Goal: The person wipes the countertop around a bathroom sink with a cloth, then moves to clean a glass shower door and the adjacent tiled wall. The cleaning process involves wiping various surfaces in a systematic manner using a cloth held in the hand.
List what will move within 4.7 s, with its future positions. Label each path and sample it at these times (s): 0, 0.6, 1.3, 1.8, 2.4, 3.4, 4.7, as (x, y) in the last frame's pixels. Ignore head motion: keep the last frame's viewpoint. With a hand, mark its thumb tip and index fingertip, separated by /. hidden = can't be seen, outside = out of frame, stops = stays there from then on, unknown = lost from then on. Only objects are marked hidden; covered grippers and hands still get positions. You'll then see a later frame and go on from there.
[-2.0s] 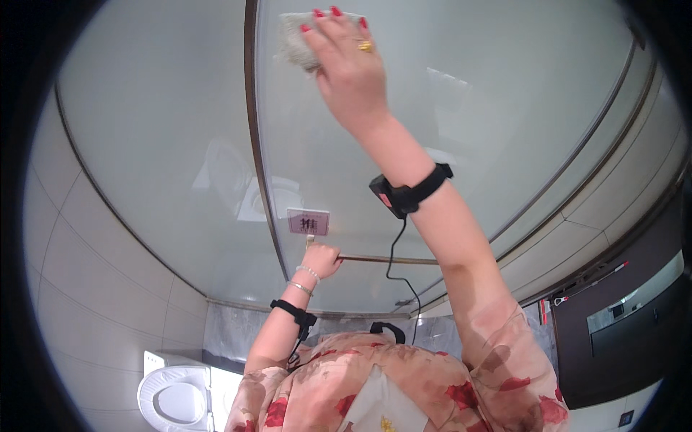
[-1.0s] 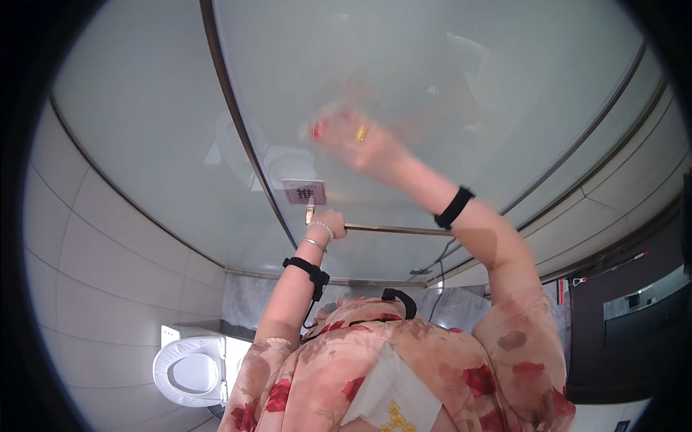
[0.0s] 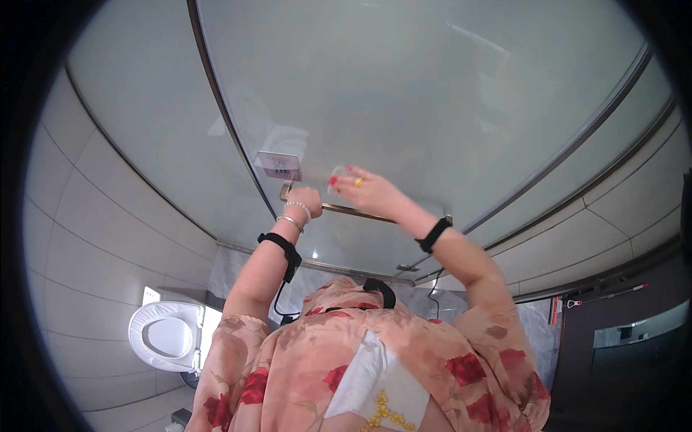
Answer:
grey-white cleaning cloth: (339, 179) (343, 184) (336, 188) (285, 110) (398, 155) (441, 176) (553, 94)
left hand: (313, 205)/(311, 206) (312, 204)/(309, 205) (320, 207)/(314, 208) (334, 215)/(330, 213) (336, 215)/(336, 213) (324, 211)/(318, 208) (373, 222)/(367, 221)
right hand: (350, 191)/(339, 185) (354, 195)/(341, 194) (347, 201)/(333, 194) (297, 136)/(281, 126) (401, 174)/(389, 158) (457, 199)/(449, 186) (554, 123)/(554, 99)

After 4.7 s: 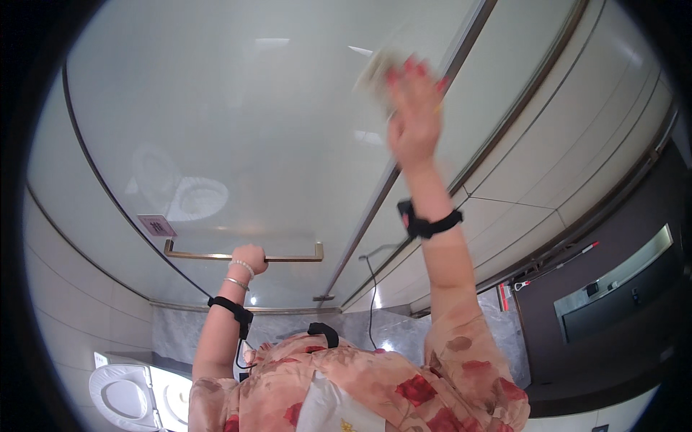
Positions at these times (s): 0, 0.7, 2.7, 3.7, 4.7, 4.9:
grey-white cleaning cloth: (389, 78) (457, 4) (243, 58) (152, 212) (132, 219) (126, 192)
frosted glass shower door: (254, 157) (251, 159) (241, 156) (217, 167) (221, 161) (233, 162)
left hand: (261, 263)/(256, 263) (262, 265)/(257, 265) (275, 268)/(273, 263) (266, 286)/(273, 275) (133, 235)/(131, 219) (122, 214)/(117, 197)
right hand: (402, 111)/(388, 83) (456, 37)/outside (278, 73)/(240, 58) (166, 229)/(154, 222) (231, 273)/(221, 257) (244, 279)/(235, 265)

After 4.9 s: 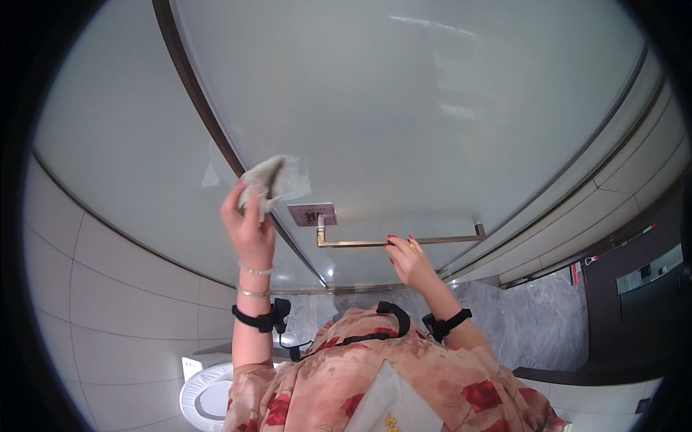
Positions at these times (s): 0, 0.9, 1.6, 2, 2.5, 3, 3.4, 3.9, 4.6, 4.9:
grey-white cleaning cloth: (266, 181) (295, 154) (392, 98) (291, 143) (291, 137) (530, 156) (516, 195) (541, 157) (497, 145) (581, 43)
frosted glass shower door: (395, 146) (403, 135) (405, 132) (403, 140) (399, 141) (406, 141) (419, 137) stops
left hand: (259, 208)/(256, 189) (288, 180)/(296, 151) (379, 127)/(398, 102) (281, 161)/(287, 132) (319, 139)/(281, 130) (512, 169)/(531, 148) (508, 207)/(519, 191) (510, 219)/(529, 186) (433, 176)/(465, 144) (437, 148)/(477, 118)
right hand: (396, 261)/(387, 248) (394, 249)/(390, 237) (393, 248)/(390, 234) (395, 252)/(391, 238) (407, 255)/(400, 239) (478, 246)/(474, 234) (501, 226)/(511, 209) (542, 168)/(554, 154) (513, 143)/(510, 135) (584, 61)/(588, 46)

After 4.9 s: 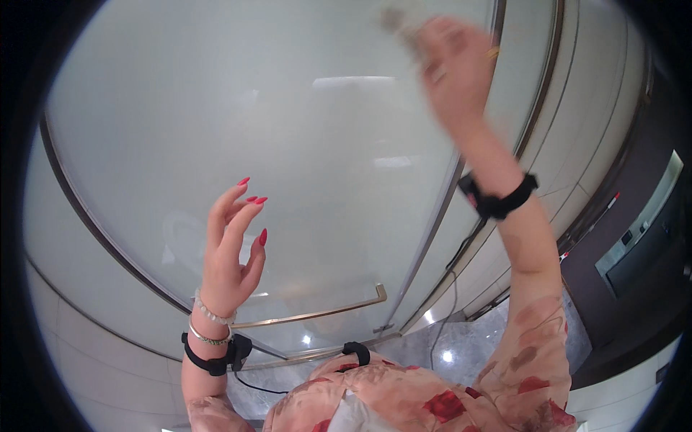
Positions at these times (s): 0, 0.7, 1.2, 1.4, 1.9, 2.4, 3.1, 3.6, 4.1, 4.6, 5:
grey-white cleaning cloth: (407, 32) outside outside outside (257, 75) (207, 215) (145, 124) hidden (65, 115) outside hidden
left hand: (251, 241)/(263, 204) (224, 251)/(229, 223) (208, 251)/(210, 228) (195, 236)/(194, 212) (176, 257)/(170, 235) (182, 240)/(178, 220) (112, 234)/(98, 216) (107, 211)/(89, 201) (103, 221)/(92, 203) (103, 217)/(88, 197) (105, 218)/(92, 197)
right hand: (423, 55)/(414, 30) outside (393, 13)/(389, 9) outside (304, 69)/(293, 64) (217, 219)/(210, 222) (179, 109)/(162, 108) unknown

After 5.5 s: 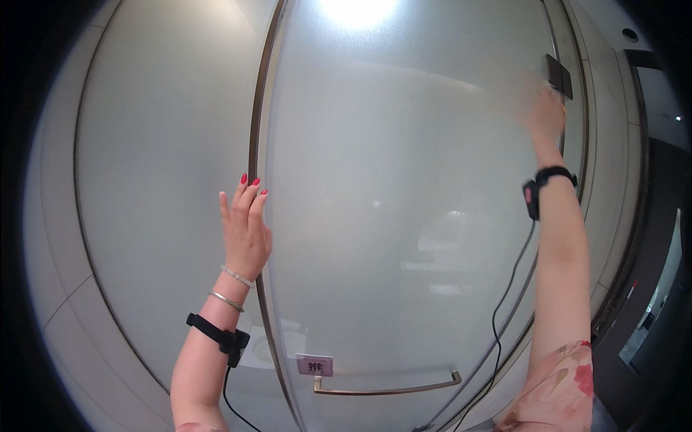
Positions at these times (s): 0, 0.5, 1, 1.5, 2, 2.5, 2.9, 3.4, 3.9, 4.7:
grey-white cleaning cloth: (537, 86) (418, 52) (320, 327) (370, 331) (418, 332) (509, 213) (483, 326) (542, 193) (512, 262) (461, 388)
frosted glass shower door: (400, 292) (400, 292) (400, 292) (390, 306) (391, 295) (401, 293) (383, 299) (379, 297) (373, 308) (380, 322)
left hand: (247, 221)/(260, 193) (247, 215)/(257, 190) (246, 213)/(253, 193) (246, 207)/(250, 186) (238, 208)/(250, 180) (409, 350)/(417, 335) (426, 391)/(411, 388) (420, 386)/(406, 390) (415, 391)/(404, 395) (417, 391)/(410, 395)
right hand: (518, 101)/(532, 89) (421, 67)/(417, 54) (329, 327)/(316, 327) (403, 152)/(396, 142) (431, 328)/(424, 326) (516, 231)/(511, 220) (496, 327)/(490, 326) (545, 207)/(544, 192) (524, 268)/(518, 261) (468, 387)/(464, 382)

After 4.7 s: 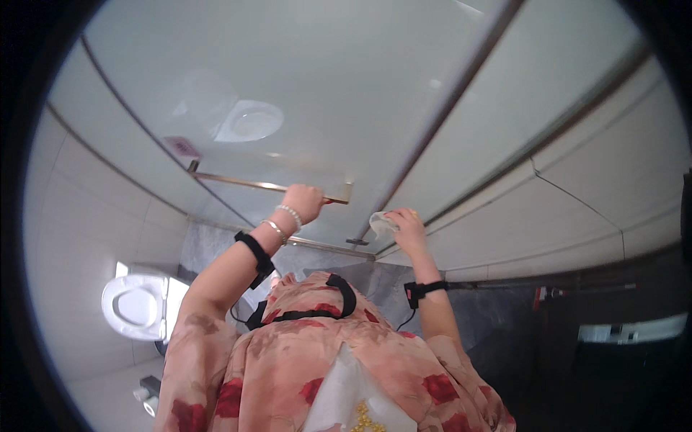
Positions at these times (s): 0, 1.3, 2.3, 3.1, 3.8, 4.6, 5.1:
grey-white cleaning cloth: (382, 224) (341, 194) (222, 171) (175, 194) (155, 169) (151, 99) (134, 89)
left hand: (321, 202)/(314, 204) (317, 217)/(323, 216) (220, 227)/(227, 224) (166, 183)/(172, 181) (143, 179)/(142, 165) (121, 141)/(123, 134) (109, 131)/(107, 123)
right hand: (392, 226)/(388, 218) (342, 219)/(335, 205) (228, 185)/(222, 179) (184, 196)/(183, 190) (160, 183)/(160, 167) (149, 114)/(157, 96) (138, 100)/(128, 90)

